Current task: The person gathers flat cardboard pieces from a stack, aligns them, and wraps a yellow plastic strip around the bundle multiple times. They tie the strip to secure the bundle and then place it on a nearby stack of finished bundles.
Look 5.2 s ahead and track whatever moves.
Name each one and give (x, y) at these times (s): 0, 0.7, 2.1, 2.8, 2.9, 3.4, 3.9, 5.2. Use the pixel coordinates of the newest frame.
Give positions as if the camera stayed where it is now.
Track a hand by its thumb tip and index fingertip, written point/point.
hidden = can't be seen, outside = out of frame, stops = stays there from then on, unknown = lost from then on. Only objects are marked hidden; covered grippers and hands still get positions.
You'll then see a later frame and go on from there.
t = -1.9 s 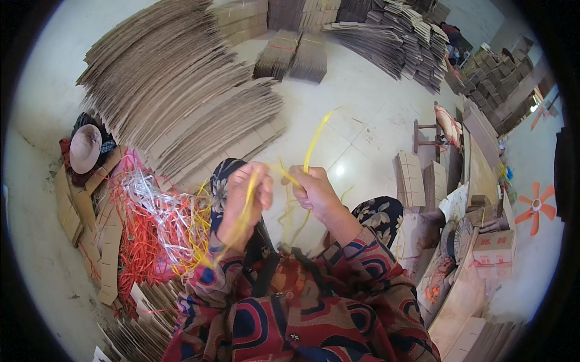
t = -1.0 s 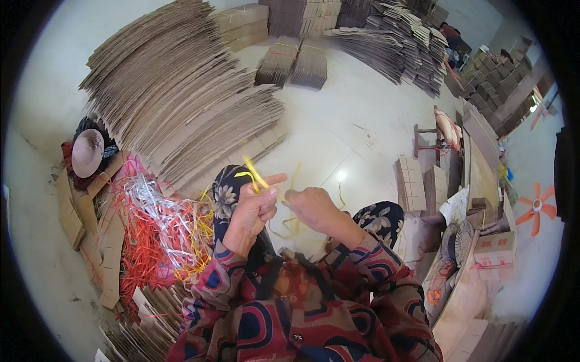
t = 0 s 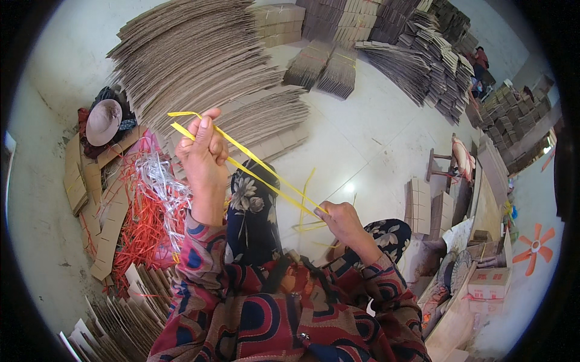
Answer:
yellow plastic strips: (270, 174) (393, 156) (363, 194) (364, 194) (361, 193) (355, 183) (356, 176) (356, 176)
scissors: hidden hidden (370, 240) (377, 255) (379, 248) (374, 245) stops
left hand: (203, 116)/(215, 114) (227, 63)/(234, 69) (295, 138)/(296, 140) (293, 162)/(294, 164) (291, 162)/(292, 165) (291, 167)/(286, 173) (266, 131)/(263, 131) (219, 136)/(223, 121)
right hand: (317, 212)/(325, 215) (507, 230)/(505, 229) (391, 224)/(389, 236) (365, 256)/(366, 256) (372, 244)/(373, 241) (382, 232)/(382, 224) (308, 180)/(306, 176) (259, 161)/(261, 162)

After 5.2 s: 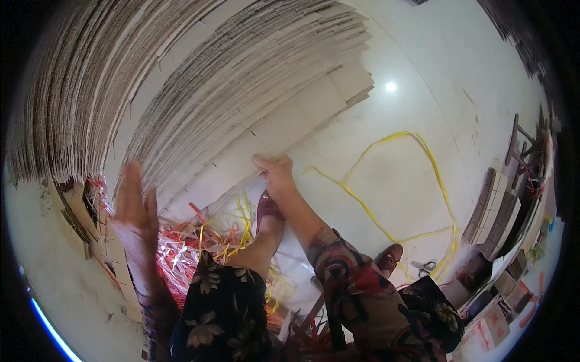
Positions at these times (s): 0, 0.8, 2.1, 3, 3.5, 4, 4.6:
thick stack of flat cardboard pieces: (240, 95) (240, 94) (245, 104) (262, 106) (259, 108) (279, 122) (284, 122)
left hand: (147, 190)/(132, 161) (162, 131)/(152, 75) (157, 131)/(152, 77) (161, 167)/(152, 122) (208, 184)/(206, 156) (182, 177)/(177, 137) (169, 177)/(167, 120)
right hand: (256, 158)/(260, 153) (251, 153)/(256, 147) (235, 132)/(247, 116) (251, 157)/(250, 142) (289, 161)/(288, 155) (299, 157)/(285, 154) (284, 156)/(269, 147)

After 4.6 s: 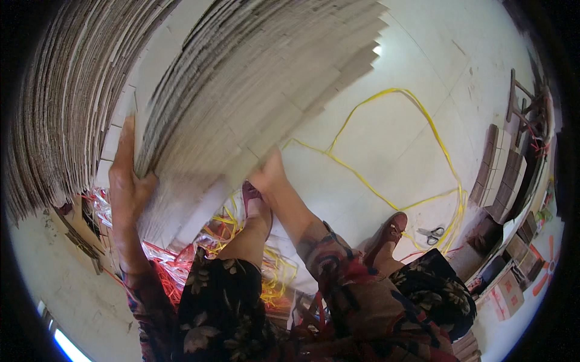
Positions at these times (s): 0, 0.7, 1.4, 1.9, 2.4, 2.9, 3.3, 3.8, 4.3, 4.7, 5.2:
thick stack of flat cardboard pieces: (249, 95) (420, 110) hidden (452, 257) (408, 158) (402, 177) (399, 189) (413, 174) (416, 176) (418, 167) (407, 155)
left hand: (143, 176)/(130, 120) (164, 273)/(27, 181) unknown
right hand: (264, 133)/(247, 126) (386, 89)/(346, 68) unknown

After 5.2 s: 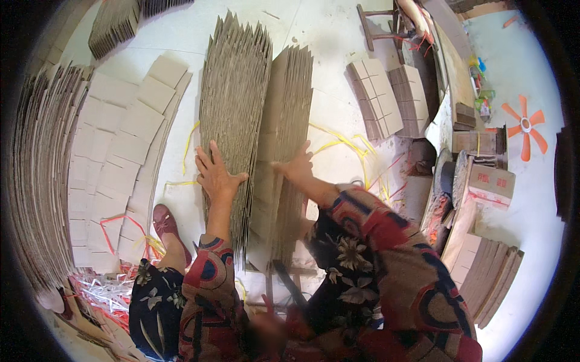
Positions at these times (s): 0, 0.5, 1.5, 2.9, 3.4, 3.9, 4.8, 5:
thick stack of flat cardboard pieces: (252, 145) (263, 139) (256, 148) (259, 137) (263, 136) (263, 142) stops
left hand: (243, 177)/(211, 143) (248, 174)/(216, 141) (233, 168)/(210, 142) (225, 166)/(210, 142) (215, 183)/(200, 158) (231, 194)/(215, 165) (157, 157)/(144, 141) (216, 163)/(205, 126)
right hand: (275, 165)/(312, 142) (282, 162)/(317, 135) (273, 154)/(293, 115) (232, 152)/(225, 121) (233, 151)/(230, 122) (224, 162)/(216, 135) (223, 159)/(216, 135) (225, 159)/(217, 129)

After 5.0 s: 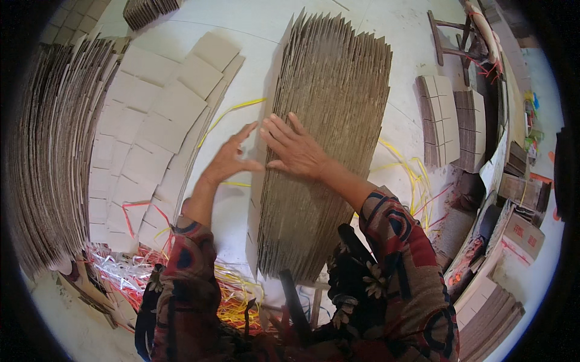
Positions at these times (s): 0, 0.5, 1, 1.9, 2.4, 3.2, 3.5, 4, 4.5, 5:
thin batch of slotted cardboard pieces: (172, 136) (172, 136) (172, 136) (176, 140) (184, 143) (198, 145) (165, 123) (186, 120) (104, 112) (258, 137)
left hand: (257, 168)/(249, 123) (256, 176)/(241, 136) (264, 157)/(264, 149) (160, 162)/(141, 142) (156, 163)/(156, 158) (167, 175)/(162, 154) (129, 157)/(124, 141) (162, 146)/(150, 127) (100, 71)/(65, 61) (253, 168)/(247, 145)
right hand: (269, 167)/(264, 131) (267, 167)/(261, 131) (269, 168)/(260, 135) (273, 167)/(271, 141) (274, 166)/(271, 141) (271, 166)/(270, 141) (269, 166)/(267, 141) (270, 166)/(268, 140) (270, 166)/(269, 141) (268, 168)/(263, 136)

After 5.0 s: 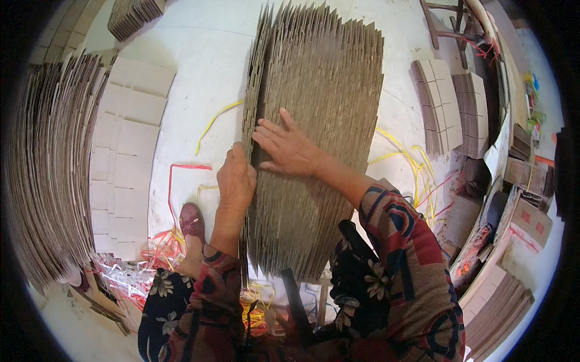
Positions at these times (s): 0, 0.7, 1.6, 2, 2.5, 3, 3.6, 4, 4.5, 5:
thick stack of flat cardboard pieces: (313, 140) (313, 140) (313, 140) (297, 158) (284, 141) (283, 146) (269, 61) (267, 25) (284, 39) (289, 43)
left hand: (248, 167)/(240, 145) (254, 162)/(244, 137) (247, 158)/(241, 129) (252, 159)/(238, 132) (248, 155)/(240, 129) (251, 171)/(241, 148) (142, 39)/(123, 14) outside (193, 7)/outside (201, 7)/outside
right hand: (264, 166)/(255, 134) (261, 166)/(251, 132) (258, 160)/(249, 134) (320, 118)/(343, 86) (313, 147)/(314, 134) (315, 157)/(315, 134) outside outside (373, 11)/outside (383, 15)/outside

